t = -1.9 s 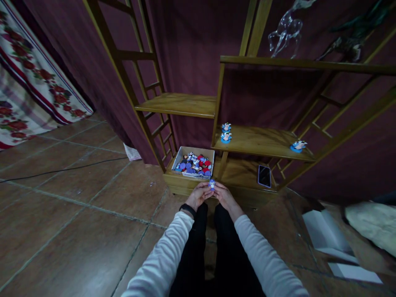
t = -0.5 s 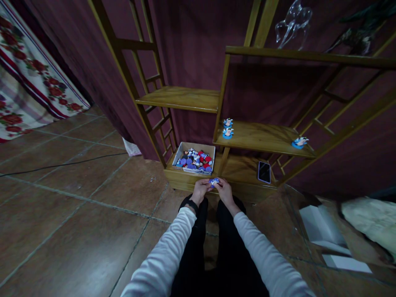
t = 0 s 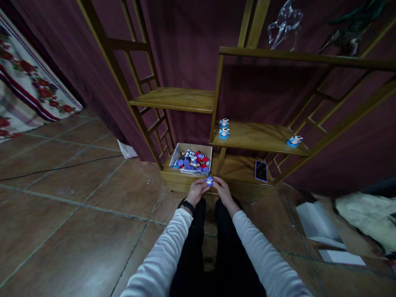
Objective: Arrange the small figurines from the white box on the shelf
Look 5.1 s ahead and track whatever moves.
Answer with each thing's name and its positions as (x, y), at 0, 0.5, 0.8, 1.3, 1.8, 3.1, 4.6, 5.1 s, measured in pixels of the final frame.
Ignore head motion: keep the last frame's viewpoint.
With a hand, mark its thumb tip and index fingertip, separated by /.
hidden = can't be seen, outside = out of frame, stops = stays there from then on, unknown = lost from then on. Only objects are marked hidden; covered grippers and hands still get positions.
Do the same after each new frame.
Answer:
left hand: (209, 184)/(208, 180) (209, 183)/(207, 180) (208, 183)/(207, 179) (209, 183)/(208, 180) (209, 182)/(208, 180) (211, 186)/(209, 181) (216, 187)/(215, 184) (214, 183)/(213, 181)

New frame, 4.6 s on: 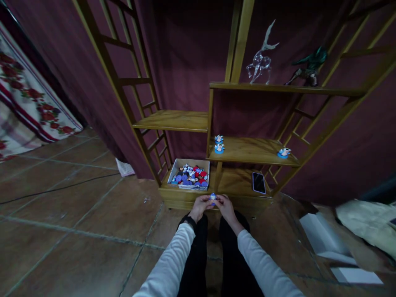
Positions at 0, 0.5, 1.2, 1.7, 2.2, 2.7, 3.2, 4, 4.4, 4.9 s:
purple and white figurine on a purple base: (213, 198) (211, 195) (212, 199) (212, 195) (211, 194) (212, 195) (214, 195) (214, 196) (219, 195) (221, 195)
left hand: (215, 201)/(214, 199) (214, 198)/(212, 196) (212, 202)/(211, 197) (212, 197)/(211, 193) (211, 196)/(211, 193) (212, 195)/(210, 193) (212, 198)/(211, 193) (213, 197)/(211, 195) (219, 199)/(218, 195) (223, 200)/(222, 195)
right hand: (215, 201)/(214, 198) (214, 198)/(213, 195) (214, 201)/(214, 196) (214, 196)/(214, 192) (213, 195)/(213, 192) (213, 196)/(212, 192) (213, 198)/(214, 192) (215, 199)/(213, 193) (220, 200)/(217, 193) (222, 199)/(220, 192)

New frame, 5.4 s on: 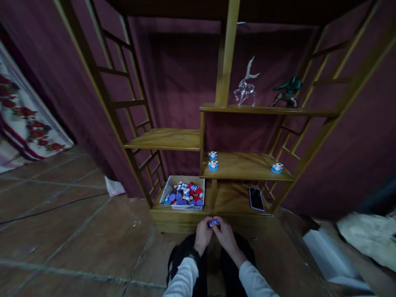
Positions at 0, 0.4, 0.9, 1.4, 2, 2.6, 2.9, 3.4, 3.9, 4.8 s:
purple and white figurine on a purple base: (213, 223) (211, 224) (209, 221) (250, 171) (262, 148) (265, 148) (268, 151) (269, 153) (261, 154) (228, 163)
left hand: (214, 228)/(216, 224) (210, 228)/(213, 225) (210, 227)/(213, 221) (253, 177)/(251, 169) (267, 154)/(263, 146) (267, 156)/(265, 150) (270, 159)/(267, 154) (269, 161)/(265, 157) (261, 161)/(257, 157) (224, 159)/(223, 152)
right hand: (215, 225)/(212, 220) (212, 226)/(210, 220) (212, 224)/(209, 218) (253, 173)/(250, 168) (265, 149)/(261, 146) (267, 150)/(264, 148) (270, 153)/(266, 150) (271, 156)/(268, 153) (264, 155)/(261, 153) (229, 163)/(227, 162)

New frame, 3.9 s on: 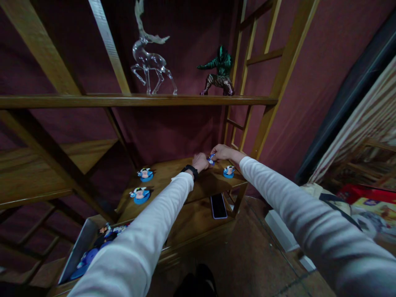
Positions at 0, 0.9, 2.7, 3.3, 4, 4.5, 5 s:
purple and white figurine on a purple base: (211, 159) (163, 188) (165, 192) stops
left hand: (212, 168)/(208, 163) (127, 202)/(133, 185) unknown
right hand: (213, 161)/(211, 158) (163, 188)/(162, 185) (133, 282)/(124, 286) (129, 259)/(120, 263) (131, 258)/(124, 262) (131, 259)/(125, 262) (130, 261)/(122, 265)

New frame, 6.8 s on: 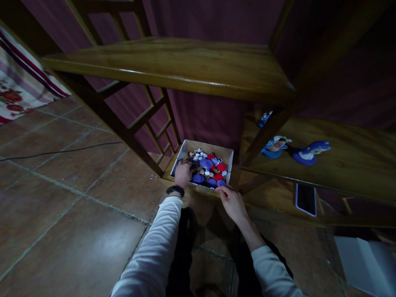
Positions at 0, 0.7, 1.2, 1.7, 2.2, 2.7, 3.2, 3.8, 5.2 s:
black-haired figurine: hidden (190, 157) (214, 198) (255, 252) hidden (250, 242) (231, 211) (232, 207) (231, 207)
left hand: (192, 170)/(193, 165) (191, 155)/(188, 157) (222, 199)/(214, 197) (233, 250)/(237, 240) (213, 245)/(219, 238) (191, 193)/(195, 188) (198, 171)/(198, 166) (197, 172)/(197, 170) (200, 171)/(198, 166)
right hand: (222, 192)/(214, 191) (223, 191)/(216, 190) (217, 204)/(216, 190) (261, 265)/(255, 238) unknown

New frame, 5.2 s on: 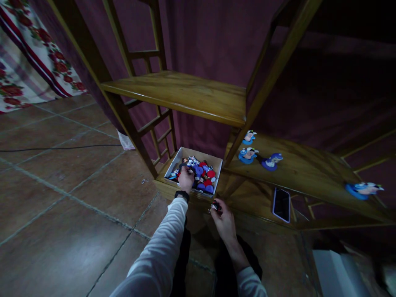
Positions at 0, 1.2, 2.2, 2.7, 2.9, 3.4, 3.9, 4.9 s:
black-haired figurine: (215, 206) (243, 231) (222, 220) (223, 214) (226, 216) (231, 289) outside (228, 256)
round purple figurine base: (198, 171) (198, 171) (198, 171) (196, 168) (198, 187) (213, 264) outside (208, 244)
left hand: (192, 175)/(190, 170) (210, 218)/(212, 216) (194, 172)/(194, 169) (200, 171)/(198, 170) (198, 187)/(194, 189) (216, 282)/(213, 273) outside (210, 257)/(210, 251)
right hand: (214, 209)/(214, 200) (240, 233)/(241, 222) (220, 223)/(221, 215) (220, 217)/(223, 210) (224, 217)/(228, 210) (228, 294)/(236, 268) outside (226, 263)/(231, 242)

